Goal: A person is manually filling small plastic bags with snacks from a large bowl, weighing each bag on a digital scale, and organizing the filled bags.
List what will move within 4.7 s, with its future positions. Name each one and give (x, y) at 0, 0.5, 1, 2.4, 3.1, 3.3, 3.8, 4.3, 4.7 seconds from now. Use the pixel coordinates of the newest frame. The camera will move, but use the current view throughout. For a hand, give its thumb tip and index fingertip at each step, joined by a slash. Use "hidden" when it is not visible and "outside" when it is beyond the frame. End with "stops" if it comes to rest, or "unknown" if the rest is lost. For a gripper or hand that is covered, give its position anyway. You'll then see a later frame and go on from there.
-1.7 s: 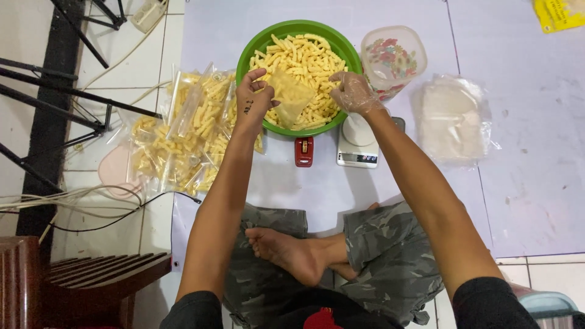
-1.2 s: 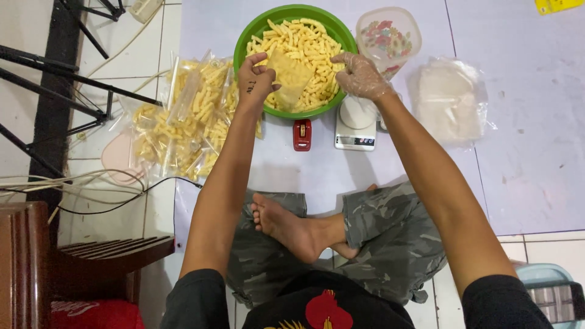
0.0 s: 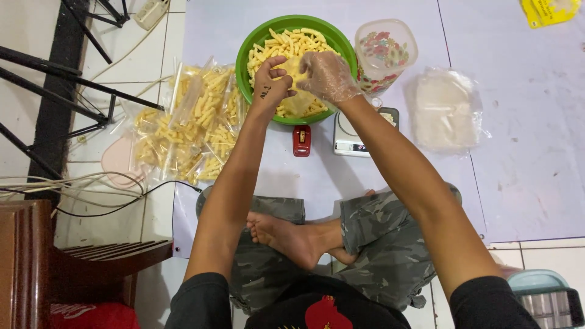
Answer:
clear plastic snack bag: (298, 90) (314, 79) (308, 85) (251, 108) (236, 101) (235, 103) (250, 105) (287, 106) (311, 122)
second pinch of yellow snack sticks: hidden hidden hidden hidden hidden (272, 39) (279, 42) (306, 83) hidden
left hand: (288, 80)/(285, 59) (270, 67)/(269, 48) (272, 91)/(296, 80) (219, 107)/(240, 111) (207, 106)/(229, 104) (208, 106)/(228, 105) (216, 111)/(236, 107) (252, 114)/(269, 109) (277, 123)/(300, 122)
right hand: (304, 84)/(305, 74) (314, 50)/(314, 54) (330, 50)/(326, 50) (312, 73)/(308, 64) (292, 60)/(289, 55) (277, 57)/(268, 43) (276, 45)/(278, 42) (308, 89)/(303, 82) (323, 102)/(316, 97)

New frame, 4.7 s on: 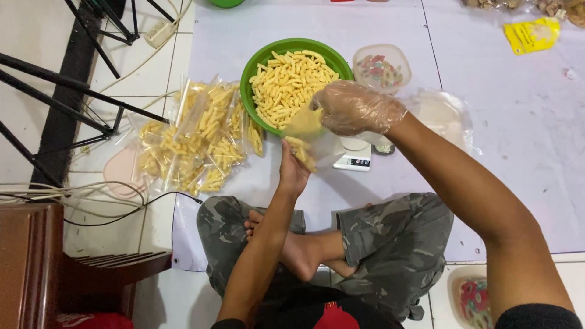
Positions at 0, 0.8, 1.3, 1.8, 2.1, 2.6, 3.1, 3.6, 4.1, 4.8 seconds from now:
clear plastic snack bag: (313, 137) (308, 130) (268, 109) (251, 106) (251, 110) (215, 115) (228, 117) stops
left hand: (280, 139)/(301, 138) (280, 138)/(301, 134) (240, 126)/(261, 111) (228, 123)/(247, 109) (229, 125)/(248, 112) (196, 127)/(215, 115) (205, 124)/(224, 113) (210, 128)/(228, 118) stops
right hand: (326, 117)/(319, 113) (324, 106)/(326, 84) (332, 99)/(330, 82) (339, 91)/(336, 78) (333, 80)/(325, 71) (301, 105)/(302, 100) (287, 116)/(286, 110) (280, 120)/(283, 116) (262, 105)/(259, 104) (266, 104)/(268, 95)

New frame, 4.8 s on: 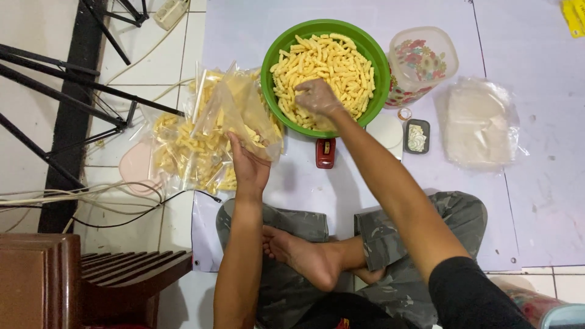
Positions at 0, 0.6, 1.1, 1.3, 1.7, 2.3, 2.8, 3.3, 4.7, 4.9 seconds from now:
clear plastic snack bag: (250, 121) (323, 123) (357, 141) (368, 147) (370, 149) (287, 162) (274, 160) (303, 156) (288, 155) (317, 151)
third pinch of yellow snack sticks: (300, 92) (376, 96) hidden hidden hidden hidden hidden hidden hidden hidden
left hand: (227, 133)/(247, 122) (287, 138)/(309, 137) (323, 144)/(340, 135) (322, 141)/(346, 137) (330, 152)/(352, 142) (269, 167)/(290, 166) (249, 164)/(269, 159) (273, 162)/(292, 156) (260, 163)/(273, 157) (276, 162)/(297, 159)
right hand: (289, 102)/(291, 91) (383, 103)/(379, 87) (397, 150)/(394, 138) (419, 140)/(408, 129) (414, 152)/(407, 123) (361, 114)/(352, 112) (330, 110)/(330, 98) (351, 136)/(354, 130) (297, 163)/(297, 127) (333, 143)/(335, 143)

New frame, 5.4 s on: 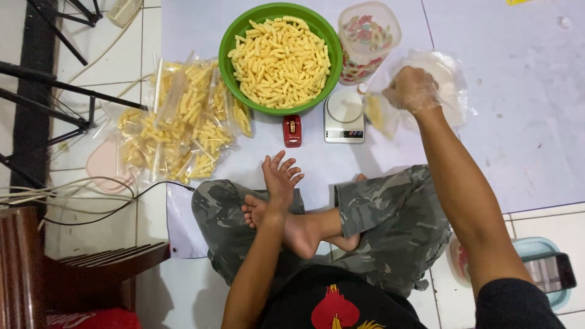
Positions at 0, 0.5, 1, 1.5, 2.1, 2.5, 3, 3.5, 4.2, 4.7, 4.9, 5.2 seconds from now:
clear plastic snack bag: (382, 108) (358, 99) (350, 101) (350, 101) (351, 99) (344, 125) (314, 141) (303, 149) (297, 146) (299, 143) (300, 145) (305, 146)
yellow snack stick: hidden hidden hidden hidden hidden hidden hidden hidden (293, 69) (320, 115) (317, 121) hidden
left hand: (266, 155)/(283, 152) (272, 162)/(285, 161) (276, 160)/(288, 160) (277, 159)/(288, 159) (282, 162)/(291, 161) (295, 143)/(306, 145) (293, 140)/(305, 139) (285, 134)/(298, 140) (263, 146)/(277, 145) (259, 147)/(273, 140) (259, 151)/(273, 141) (264, 150)/(279, 141)
right hand: (391, 93)/(391, 91) (388, 100)/(390, 106) (378, 109)/(382, 125) (377, 113)/(383, 130) (380, 98)/(383, 100) (348, 109)/(353, 109) (321, 115)/(324, 112) (279, 89)/(272, 79) (299, 75)/(295, 64) (329, 125)/(329, 114) (324, 135)/(327, 121) (312, 129)/(315, 122)

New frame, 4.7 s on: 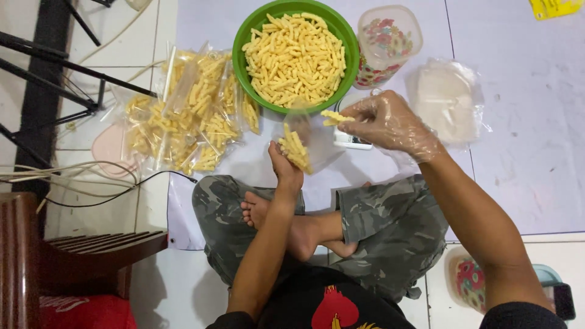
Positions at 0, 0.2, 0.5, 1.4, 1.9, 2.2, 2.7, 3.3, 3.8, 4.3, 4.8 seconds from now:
clear plastic snack bag: (308, 142) (310, 143) (316, 146) (350, 117) (376, 72) (372, 84) (364, 83) (356, 98) (356, 98) (356, 98) (380, 143)
left hand: (268, 142)/(282, 136) (268, 146)/(283, 138) (273, 146)/(289, 138) (281, 132)/(301, 120) (275, 142)/(287, 134) (277, 142)/(288, 137) (277, 137)/(287, 137) (279, 138)/(290, 138) (280, 139)/(290, 139) (279, 142)/(289, 143) (285, 146)/(302, 144)
right hand: (346, 128)/(346, 117) (340, 137)/(343, 123) (328, 131)/(331, 124) (365, 84)/(371, 88) (403, 53)/(399, 61) (398, 73)/(394, 74) (378, 79)/(381, 78) (365, 133)/(369, 133) (370, 136)/(375, 138) (369, 131)/(376, 138) (402, 131)/(400, 130)

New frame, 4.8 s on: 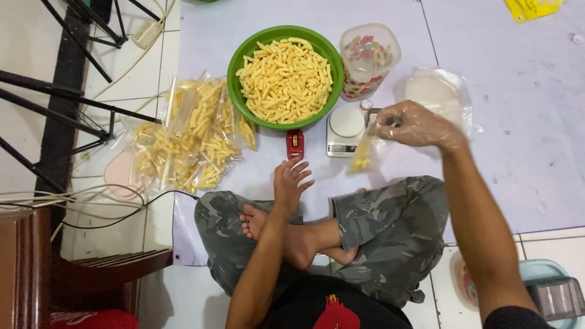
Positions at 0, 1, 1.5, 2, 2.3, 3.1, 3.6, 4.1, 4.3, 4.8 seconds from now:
clear plastic snack bag: (366, 148) (333, 132) (340, 150) (331, 144) (325, 147) (321, 144) (321, 148) (322, 154) (324, 155) (329, 157)
left hand: (283, 160)/(299, 158) (326, 184)/(321, 159) (321, 191)/(319, 154) (307, 154)/(306, 150) (297, 148)/(303, 148) (301, 140)/(313, 140) (291, 135)/(306, 135) (297, 137)/(311, 138) (303, 142)/(314, 137) (308, 148)/(318, 146)
right hand: (381, 134)/(380, 133) (449, 139)/(411, 126) (373, 148)/(374, 151) (355, 144)/(360, 146) (365, 137)/(362, 134) (355, 121)/(343, 118) (353, 129)/(342, 130) (354, 139)/(347, 139) (354, 146)/(346, 148) (356, 150)/(352, 138)

